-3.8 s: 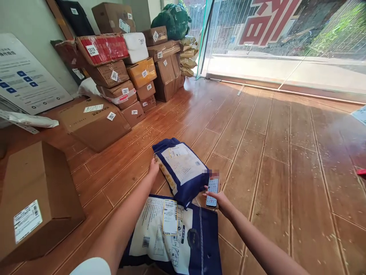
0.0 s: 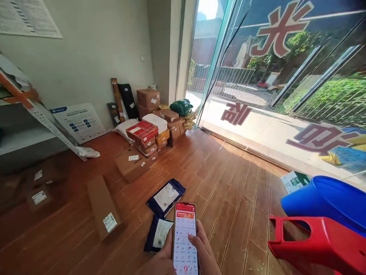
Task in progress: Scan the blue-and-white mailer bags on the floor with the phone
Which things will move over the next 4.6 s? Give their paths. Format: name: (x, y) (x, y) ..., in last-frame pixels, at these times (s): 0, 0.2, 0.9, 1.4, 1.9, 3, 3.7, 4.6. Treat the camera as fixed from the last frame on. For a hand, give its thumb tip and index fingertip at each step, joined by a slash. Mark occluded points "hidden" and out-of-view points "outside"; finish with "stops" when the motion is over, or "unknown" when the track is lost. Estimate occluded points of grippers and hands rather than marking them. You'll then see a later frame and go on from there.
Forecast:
smartphone: (185, 241) outside hidden hidden hidden hidden outside outside
left hand: (180, 269)/(181, 218) outside/(161, 239) unknown
right hand: (190, 232)/(190, 218) outside/(174, 240) unknown

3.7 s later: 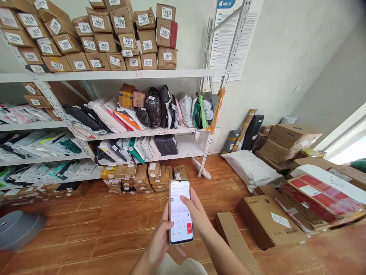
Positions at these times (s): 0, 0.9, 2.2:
smartphone: (181, 212) (188, 210) (188, 212)
left hand: (171, 220)/(168, 199) (180, 220)/(171, 198) (177, 214)/(174, 198)
right hand: (181, 196)/(180, 191) (185, 202)/(187, 191) (198, 204)/(189, 205)

